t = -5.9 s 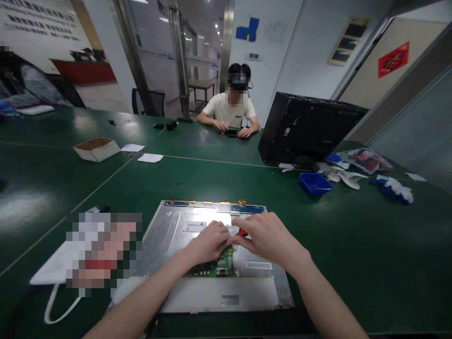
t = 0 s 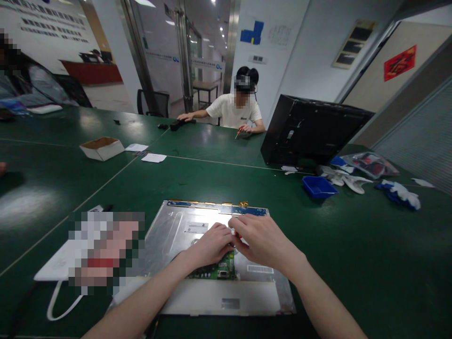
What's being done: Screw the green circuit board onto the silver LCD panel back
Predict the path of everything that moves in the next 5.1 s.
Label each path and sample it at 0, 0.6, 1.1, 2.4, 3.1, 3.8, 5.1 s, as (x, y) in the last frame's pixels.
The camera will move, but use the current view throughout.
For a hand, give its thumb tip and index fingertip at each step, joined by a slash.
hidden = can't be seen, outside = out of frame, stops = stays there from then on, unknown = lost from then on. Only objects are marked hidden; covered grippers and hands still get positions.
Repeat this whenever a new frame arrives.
orange and black screwdriver: (239, 235) (239, 233) (239, 231) (276, 257) (297, 307) (292, 306) (290, 302)
right hand: (236, 236)/(235, 233) (234, 234)/(237, 231) (238, 234)/(237, 230) (278, 255)/(278, 250) (305, 306)/(307, 303) (300, 305)/(303, 302) (297, 301)/(299, 299)

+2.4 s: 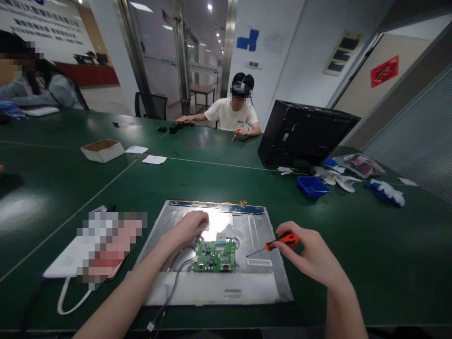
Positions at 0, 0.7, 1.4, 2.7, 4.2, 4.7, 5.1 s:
orange and black screwdriver: (274, 245) (293, 290) (289, 289) (287, 287) (268, 253) (253, 238) (251, 246)
left hand: (204, 224)/(207, 227) (213, 244)/(217, 248) (232, 277)/(235, 276) (230, 270)/(235, 269) (233, 272)/(238, 273) stops
right hand: (276, 243)/(276, 239) (300, 288)/(302, 286) (296, 287)/(299, 286) (293, 285)/(296, 284) (275, 236)/(275, 237) (256, 221)/(258, 218) (251, 231)/(253, 228)

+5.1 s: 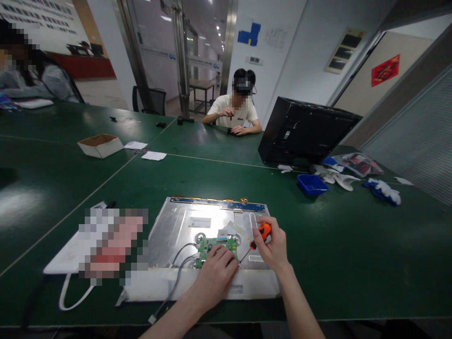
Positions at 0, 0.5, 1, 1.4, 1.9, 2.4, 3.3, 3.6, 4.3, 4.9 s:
orange and black screwdriver: (255, 243) (252, 253) (252, 255) (253, 256) (251, 257) (251, 260) (248, 254) stops
right hand: (255, 228)/(257, 225) (252, 248)/(252, 241) (251, 252)/(251, 242) (253, 252)/(254, 243) (252, 254)/(251, 245) (250, 257)/(250, 249) (247, 258)/(242, 243) (243, 253)/(242, 240) (248, 256)/(245, 238) (249, 257)/(244, 239)

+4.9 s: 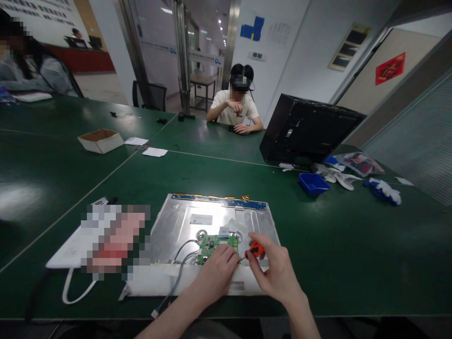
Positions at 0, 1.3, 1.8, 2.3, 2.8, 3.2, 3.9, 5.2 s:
orange and black screwdriver: (253, 251) (250, 248) (251, 250) (253, 250) (251, 257) (255, 272) (249, 276) (257, 273)
left hand: (231, 267)/(238, 266) (235, 264)/(242, 263) (236, 265)/(242, 264) (236, 267)/(242, 265) (238, 271)/(241, 271) (237, 276)/(241, 273) (235, 280)/(243, 276) (238, 281)/(244, 280)
right hand: (252, 254)/(247, 237) (243, 246)/(244, 234) (246, 249)/(251, 243) (251, 253)/(259, 243) (253, 259)/(258, 245) (249, 260)/(263, 254) (244, 270)/(253, 261) (257, 271)/(258, 253)

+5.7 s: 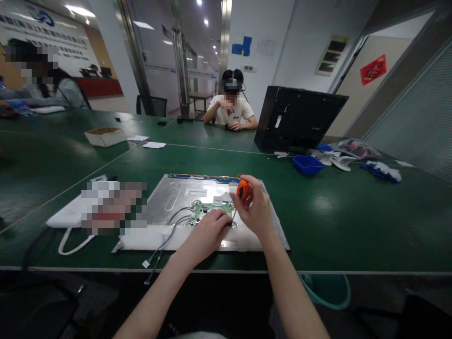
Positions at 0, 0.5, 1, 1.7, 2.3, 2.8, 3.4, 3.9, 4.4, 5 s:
orange and black screwdriver: (240, 197) (240, 197) (235, 201) (230, 197) (231, 197) stops
right hand: (233, 195)/(240, 180) (233, 198)/(239, 182) (227, 199)/(231, 183) (226, 197)/(226, 184) (230, 198)/(228, 181) (227, 198)/(231, 183) stops

